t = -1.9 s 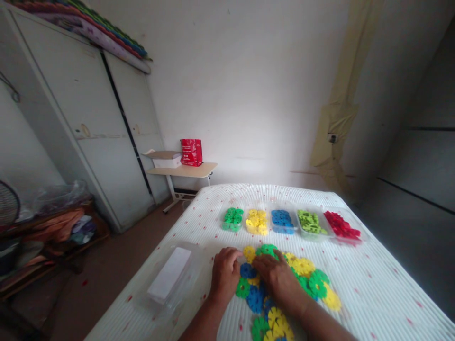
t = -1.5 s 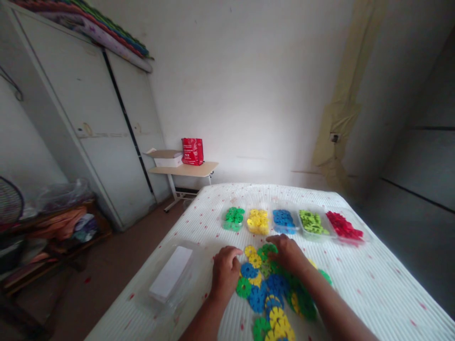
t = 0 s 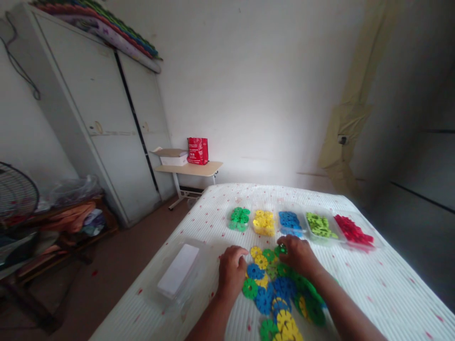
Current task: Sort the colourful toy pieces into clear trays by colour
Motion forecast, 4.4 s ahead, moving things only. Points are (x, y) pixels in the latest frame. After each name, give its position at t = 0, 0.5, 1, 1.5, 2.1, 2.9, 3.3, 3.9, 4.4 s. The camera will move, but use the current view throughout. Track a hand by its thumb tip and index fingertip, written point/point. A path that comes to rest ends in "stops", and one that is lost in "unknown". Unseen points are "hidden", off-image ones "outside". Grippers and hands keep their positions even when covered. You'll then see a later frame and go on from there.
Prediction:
green flower-shaped disc: (281, 250) (280, 250) (273, 238) hidden hidden hidden hidden hidden hidden
yellow flower-shaped disc: (256, 252) (256, 252) (256, 252) (256, 252) (256, 252) (254, 251) (257, 252) (257, 252) (255, 226)
left hand: (238, 260)/(248, 255) (238, 259)/(247, 255) (238, 259)/(246, 254) (236, 260)/(243, 255) (240, 259)/(247, 255) (254, 257)/(253, 249) (254, 257)/(260, 252) (254, 259)/(260, 252) (255, 228)/(255, 218)
right hand: (284, 254)/(278, 245) (284, 255)/(278, 244) (275, 242)/(271, 235) (245, 203)/(247, 197) (329, 263)/(326, 259) (328, 271)/(326, 272) (328, 272)/(326, 273) stops

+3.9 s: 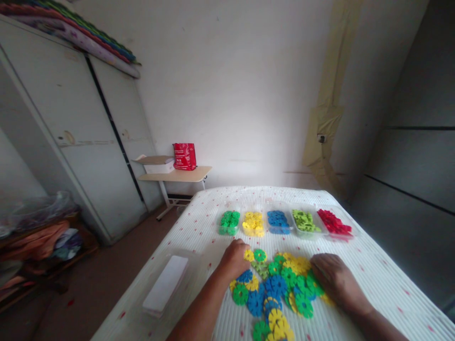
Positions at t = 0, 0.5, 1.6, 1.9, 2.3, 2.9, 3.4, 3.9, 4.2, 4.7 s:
yellow flower-shaped disc: (249, 255) (245, 229) hidden hidden hidden hidden hidden hidden hidden hidden
green flower-shaped disc: hidden hidden (316, 273) (316, 276) (314, 283) (332, 263) (321, 273) (319, 274) (321, 274) (323, 265)
left hand: (245, 263)/(251, 255) (244, 231)/(244, 221) (225, 252)/(229, 251) stops
right hand: (314, 266)/(311, 267) (313, 267)/(310, 270) (320, 263)/(316, 266) (318, 281)/(313, 273) (323, 301)/(309, 277) (331, 269)/(327, 259) (323, 283)/(316, 270) (315, 281)/(313, 271) (322, 285)/(314, 273) (321, 268)/(316, 258)

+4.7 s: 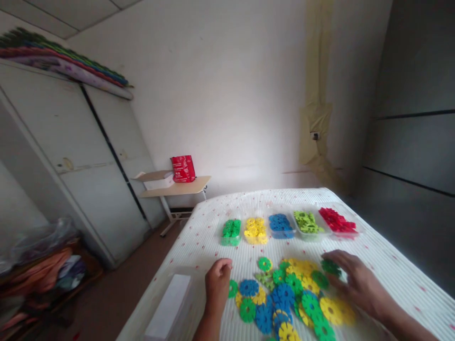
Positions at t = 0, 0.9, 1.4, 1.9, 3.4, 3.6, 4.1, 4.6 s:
green flower-shaped disc: (331, 267) (233, 226) hidden hidden hidden hidden hidden hidden
blue flower-shaped disc: hidden hidden hidden (282, 298) (275, 298) (262, 268) (234, 224) (234, 224)
right hand: (328, 271)/(322, 260) (240, 229)/(237, 225) (303, 278)/(295, 276) (289, 305)/(281, 298) (277, 307)/(266, 288) (259, 275)/(254, 265) (250, 237)/(245, 236) (326, 255)/(315, 255)

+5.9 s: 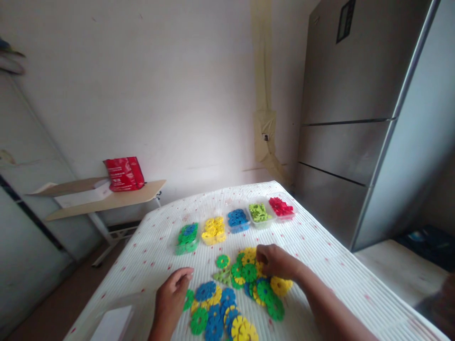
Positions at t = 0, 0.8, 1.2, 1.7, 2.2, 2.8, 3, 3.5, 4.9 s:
right hand: (268, 270)/(261, 264) (261, 252)/(256, 244) (261, 254)/(256, 246) (261, 255)/(254, 246) (260, 256)/(253, 247) (260, 257)/(252, 247) (259, 257)/(253, 248) (264, 258)/(258, 250) (276, 257)/(271, 255)

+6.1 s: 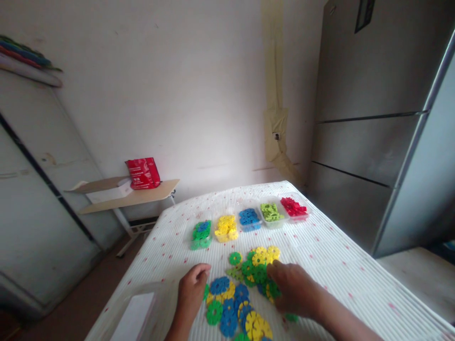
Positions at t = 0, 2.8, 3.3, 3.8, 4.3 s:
blue flower-shaped disc: (203, 226) hidden hidden hidden (187, 219)

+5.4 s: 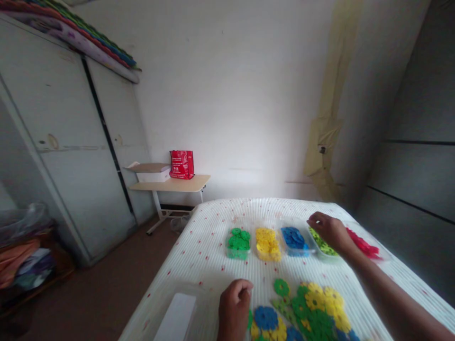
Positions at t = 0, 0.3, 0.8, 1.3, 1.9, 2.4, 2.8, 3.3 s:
pile of mixed-colour toy discs: (302, 314) (302, 314) (302, 314) (302, 314) (305, 331) (310, 336) outside outside
left hand: (246, 290)/(253, 290) (249, 289)/(252, 290) (254, 288)/(254, 289) (254, 288)/(256, 288) (272, 309)/(273, 286) (298, 307)/(294, 281) (296, 289)/(296, 279) (299, 324)/(287, 288)
right hand: (308, 221)/(310, 224) (365, 279)/(365, 283) (380, 310)/(382, 322) (379, 313)/(379, 323) (357, 307)/(338, 288) (337, 299)/(321, 283) (334, 305)/(320, 290) (341, 305)/(327, 292)

